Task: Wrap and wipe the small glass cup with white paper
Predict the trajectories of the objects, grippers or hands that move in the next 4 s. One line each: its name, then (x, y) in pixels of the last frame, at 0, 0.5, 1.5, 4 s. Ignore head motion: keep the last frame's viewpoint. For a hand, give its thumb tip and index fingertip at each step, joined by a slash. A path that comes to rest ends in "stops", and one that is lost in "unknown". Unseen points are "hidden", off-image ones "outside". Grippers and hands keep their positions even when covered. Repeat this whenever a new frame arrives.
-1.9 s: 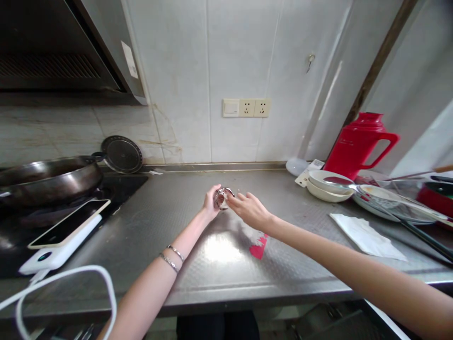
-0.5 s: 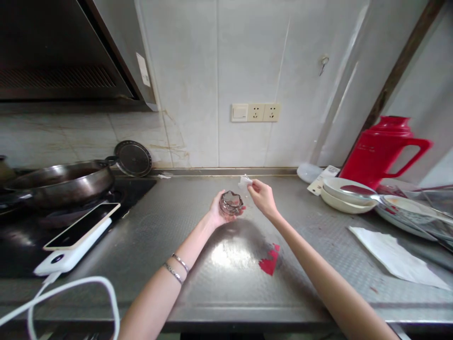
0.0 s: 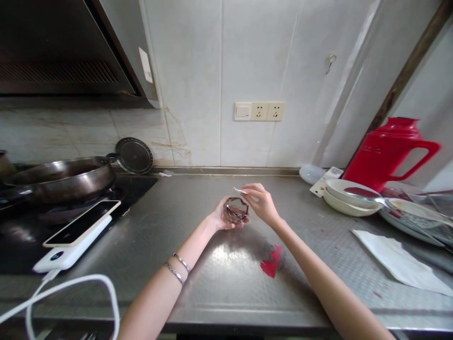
small piece of white paper: (241, 191) (234, 201) (241, 200) (233, 205)
right hand: (244, 194)/(239, 194) (240, 203)/(231, 203) (248, 201)/(241, 204) (243, 208)/(232, 208)

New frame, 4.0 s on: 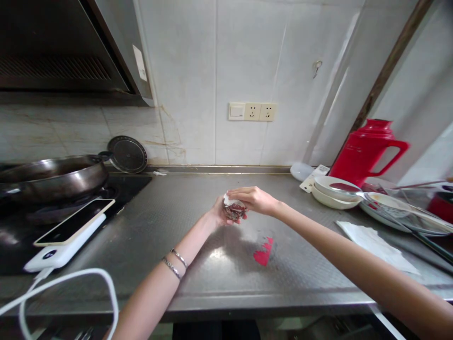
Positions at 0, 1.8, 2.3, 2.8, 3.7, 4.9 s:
small faceted glass cup: (234, 209) (230, 197) (229, 197) (232, 202) (234, 201) hidden
small piece of white paper: (228, 199) (219, 206) (218, 205) (226, 189) (238, 182) (222, 208)
left hand: (233, 194)/(246, 206) (220, 192)/(231, 196) (224, 191)/(228, 196) (225, 191)/(238, 196) (227, 192)/(242, 196) unknown
right hand: (237, 202)/(227, 201) (233, 210)/(218, 208) (227, 209)/(221, 209) (234, 194)/(226, 194) (247, 183)/(237, 183) (235, 213)/(222, 209)

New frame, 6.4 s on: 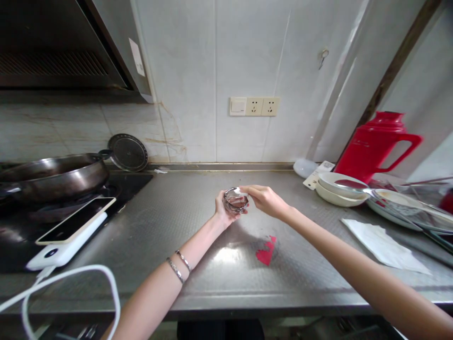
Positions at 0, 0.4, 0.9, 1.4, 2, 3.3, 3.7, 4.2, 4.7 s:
small faceted glass cup: (236, 200) (229, 197) (227, 196) (226, 195) (222, 192) (237, 189) (227, 191) (227, 197) (230, 198)
small piece of white paper: (238, 191) (241, 202) (232, 198) (217, 200) (251, 194) (249, 194) (241, 198) (240, 189) (246, 184)
left hand: (228, 190)/(244, 196) (219, 189)/(235, 189) (220, 190)/(230, 191) (219, 191)/(227, 194) (214, 184)/(226, 185) (239, 210)/(225, 178) (237, 204)/(221, 182) (237, 209)/(224, 188) (239, 213)/(229, 189)
right hand: (252, 194)/(239, 191) (259, 207)/(241, 202) (243, 205)/(229, 198) (227, 206)/(215, 200) (251, 188)/(244, 189) (238, 191)/(240, 196) (230, 200)/(232, 199) (238, 195)/(238, 184) (243, 185)/(247, 191)

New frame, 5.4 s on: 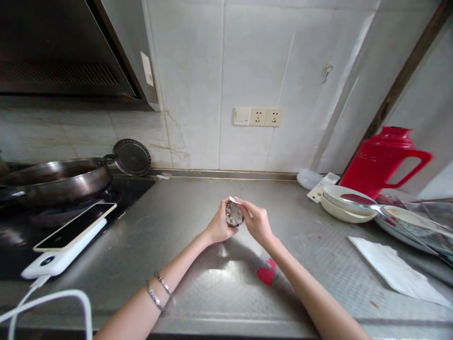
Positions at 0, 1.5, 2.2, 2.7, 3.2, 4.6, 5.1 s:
small piece of white paper: (234, 200) (238, 209) (231, 209) (248, 194) (243, 203) (233, 209) (250, 194)
left hand: (238, 229)/(233, 200) (239, 230)/(233, 205) (243, 228)/(234, 203) (246, 227)/(234, 201) (249, 222)/(237, 206) (242, 216)/(233, 206) (246, 220)/(232, 205)
right hand: (240, 207)/(233, 202) (243, 214)/(233, 211) (240, 217)/(230, 211) (254, 202)/(247, 196) (247, 210)/(239, 205) (243, 216)/(234, 211) (256, 200)/(250, 197)

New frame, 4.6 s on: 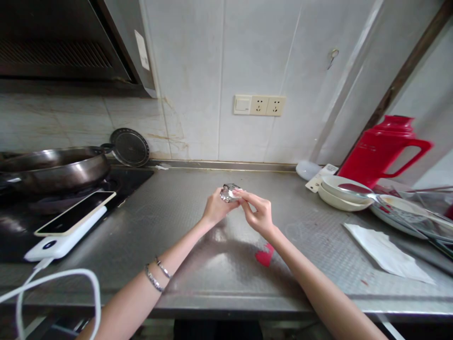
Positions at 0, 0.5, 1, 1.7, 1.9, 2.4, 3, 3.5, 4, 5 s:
small faceted glass cup: (229, 193) (234, 196) (229, 191) (235, 196) (233, 197) (233, 193) (235, 192) (239, 196) (234, 192) (233, 197)
small piece of white paper: (232, 194) (249, 180) (229, 196) (237, 188) (237, 190) (240, 192) (242, 190) (246, 186) (248, 188) (243, 201)
left hand: (241, 202)/(232, 193) (245, 205)/(231, 192) (233, 200)/(226, 190) (245, 207)/(235, 197) (243, 207)/(235, 199) (243, 203)/(233, 194) (245, 199)/(238, 195) (248, 204)/(241, 198) (243, 195)/(237, 193) (239, 192)/(238, 208)
right hand: (242, 200)/(233, 196) (256, 185)/(249, 183) (237, 206)/(225, 201) (245, 195)/(237, 190) (240, 201)/(230, 197) (247, 194)/(240, 193) (247, 191)/(240, 192) (252, 187)/(246, 188) (254, 185)/(250, 188) (231, 215)/(234, 185)

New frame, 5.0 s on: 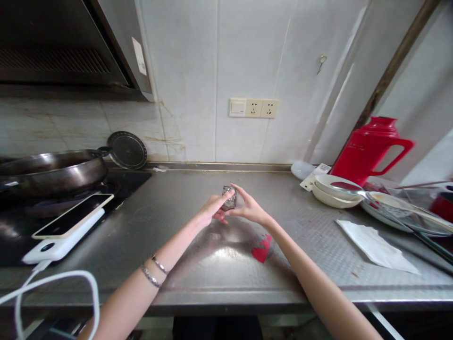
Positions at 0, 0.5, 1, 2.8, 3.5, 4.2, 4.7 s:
small piece of white paper: (239, 199) (242, 199) (240, 196) (226, 193) (234, 188) (234, 186) (229, 195)
left hand: (234, 191)/(234, 207) (237, 220)/(225, 179) (238, 211)/(226, 185) (243, 208)/(232, 191) (246, 212)/(234, 190) (246, 213)/(234, 194) (240, 209)/(231, 189)
right hand: (227, 213)/(230, 185) (228, 208)/(228, 191) (240, 193)/(238, 181) (235, 203)/(224, 197) (238, 190)/(234, 196) (240, 191)/(232, 190) (234, 201)/(226, 204)

